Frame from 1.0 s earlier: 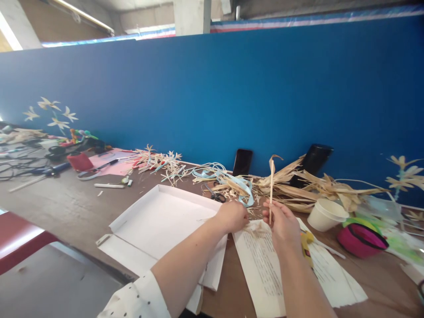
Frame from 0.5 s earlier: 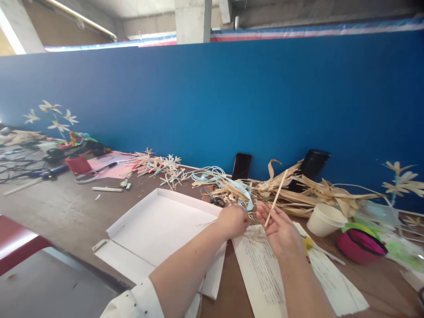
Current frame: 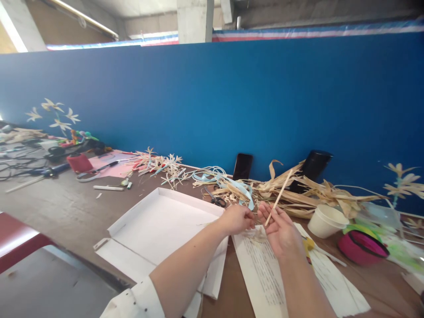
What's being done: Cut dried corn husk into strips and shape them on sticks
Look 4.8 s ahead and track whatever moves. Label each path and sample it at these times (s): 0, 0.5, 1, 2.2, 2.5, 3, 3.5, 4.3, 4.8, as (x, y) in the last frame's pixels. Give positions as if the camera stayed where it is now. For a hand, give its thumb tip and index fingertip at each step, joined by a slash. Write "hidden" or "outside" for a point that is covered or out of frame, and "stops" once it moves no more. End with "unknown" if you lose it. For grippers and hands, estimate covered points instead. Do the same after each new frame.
thin pale stick: (279, 197) (280, 195) (290, 193) (261, 196) (266, 193) (274, 191) (278, 191) (249, 196) (246, 200)
small corn husk strip: (256, 231) (257, 226) hidden (256, 213) (258, 215) (260, 214) (261, 210) (249, 204) (248, 206)
left hand: (251, 223)/(255, 225) (257, 224)/(256, 224) (239, 213)/(243, 214) (260, 214)/(255, 218) (261, 215)/(255, 218) (264, 220)/(259, 217) (260, 213)/(257, 214) (252, 203)/(250, 207) (248, 208)/(247, 210)
right hand: (269, 209)/(273, 206) (270, 207)/(273, 204) (277, 206)/(279, 205) (261, 210)/(257, 208) (261, 211)/(260, 211) (263, 208)/(265, 212) (265, 207)/(268, 211) (255, 211)/(255, 201) (254, 215)/(250, 204)

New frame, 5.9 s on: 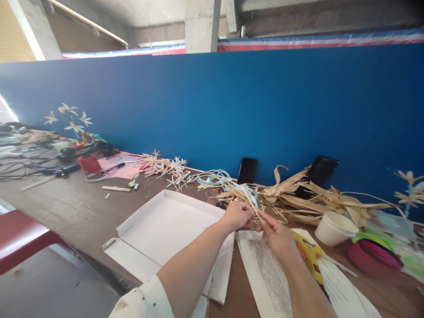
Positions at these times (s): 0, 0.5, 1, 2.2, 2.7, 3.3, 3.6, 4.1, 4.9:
thin pale stick: (255, 208) (257, 208) (274, 204) (303, 203) (305, 204) (303, 204) (303, 203) (282, 204) (272, 207)
small corn husk strip: (254, 212) (255, 216) hidden (263, 239) (263, 239) (263, 239) (263, 238) (264, 228) (263, 220)
left hand: (255, 212)/(254, 215) (253, 212)/(254, 215) (253, 213)/(254, 216) (257, 230)/(259, 232) (259, 238)/(260, 236) (254, 241)/(255, 241) (257, 239)/(258, 237) (261, 234)/(263, 230) (264, 224)/(263, 223)
right hand: (260, 219)/(257, 210) (261, 218)/(260, 209) (272, 215)/(273, 207) (284, 211)/(282, 212) (284, 212)/(283, 213) (284, 212)/(283, 213) (283, 212)/(282, 214) (273, 214)/(273, 216) unknown

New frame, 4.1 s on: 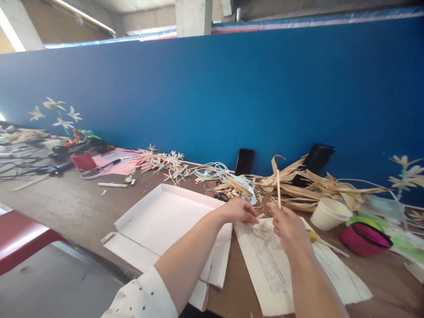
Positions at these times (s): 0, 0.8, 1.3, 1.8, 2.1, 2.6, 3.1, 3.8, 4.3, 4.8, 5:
thin pale stick: (279, 193) (269, 196) (265, 198) (262, 196) (245, 191) (251, 200) (258, 209) hidden hidden hidden hidden
small corn husk strip: (260, 216) (260, 208) (229, 185) hidden hidden hidden (207, 179) (239, 186) stops
black-handled scissors: (220, 196) (220, 196) hidden hidden hidden (218, 189) (233, 178) (250, 198) (245, 200) stops
left hand: (258, 222)/(260, 219) (261, 213)/(260, 212) (231, 188)/(231, 188) (220, 193)/(221, 189) (217, 188)/(219, 187) (210, 182)/(209, 180) (211, 180)/(211, 180) (241, 187)/(239, 191) stops

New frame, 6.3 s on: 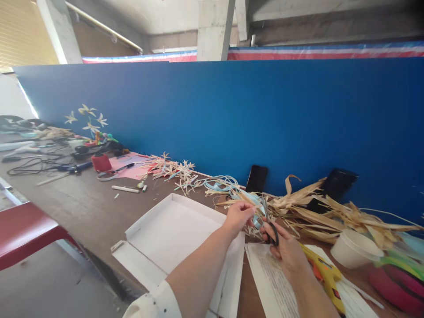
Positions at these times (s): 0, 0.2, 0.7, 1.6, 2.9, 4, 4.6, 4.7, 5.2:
small corn husk strip: (256, 208) (257, 207) (257, 209) (257, 210) (267, 231) (254, 207) stops
black-handled scissors: (268, 222) (268, 222) (269, 221) (268, 223) (284, 220) (259, 225) stops
left hand: (257, 208)/(254, 210) (256, 208)/(253, 210) (256, 210)/(254, 212) (257, 211)/(255, 213) (269, 231)/(264, 232) (254, 209)/(253, 210) stops
right hand: (265, 225)/(263, 219) (265, 226)/(262, 220) (267, 225)/(264, 219) (263, 227)/(261, 220) (274, 223)/(277, 217) (255, 228)/(254, 222) stops

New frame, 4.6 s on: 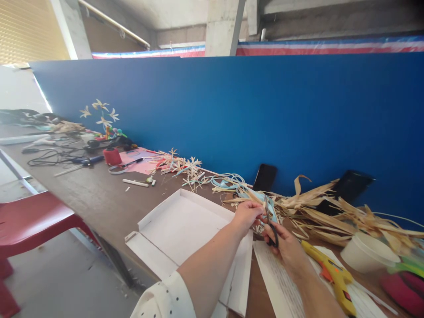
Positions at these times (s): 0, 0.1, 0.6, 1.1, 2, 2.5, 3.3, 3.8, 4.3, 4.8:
small corn husk strip: (264, 206) (264, 206) (264, 205) (264, 205) (275, 222) (281, 230) (273, 215) (268, 207) stops
black-handled scissors: (270, 223) (270, 223) (270, 223) (271, 223) (294, 221) (295, 225) (292, 228) (273, 223) stops
left hand: (265, 209)/(263, 209) (264, 209)/(263, 209) (264, 209)/(264, 209) (265, 208)/(262, 209) (276, 223)/(274, 223) (284, 231)/(276, 223) (280, 227)/(277, 227) (271, 207)/(267, 209) stops
right hand: (265, 225)/(263, 219) (265, 226)/(263, 219) (266, 227)/(263, 220) (266, 227)/(264, 221) (282, 223)/(287, 214) (284, 223)/(288, 218) (284, 223)/(288, 218) (271, 223)/(266, 220) (268, 226)/(265, 225) (267, 226)/(263, 222)

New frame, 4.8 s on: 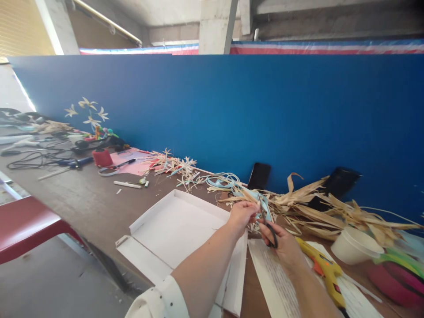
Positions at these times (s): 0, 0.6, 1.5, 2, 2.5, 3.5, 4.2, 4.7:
small corn husk strip: (258, 206) (258, 206) (254, 203) (253, 202) (252, 203) (254, 204) (270, 222) (269, 224)
black-handled scissors: (266, 223) (266, 224) (266, 225) (265, 226) (265, 227) (270, 223) (285, 221) (285, 221)
left hand: (262, 206)/(258, 209) (261, 206)/(257, 210) (258, 203)/(256, 206) (255, 201)/(251, 204) (254, 201)/(250, 205) (258, 203)/(253, 206) (273, 221)/(267, 220) (267, 213)/(266, 214)
right hand: (260, 225)/(257, 221) (260, 225)/(257, 221) (261, 225)/(258, 221) (260, 226)/(256, 224) (259, 228)/(255, 225) (262, 225)/(263, 218) (272, 223)/(277, 216) (273, 222)/(276, 217)

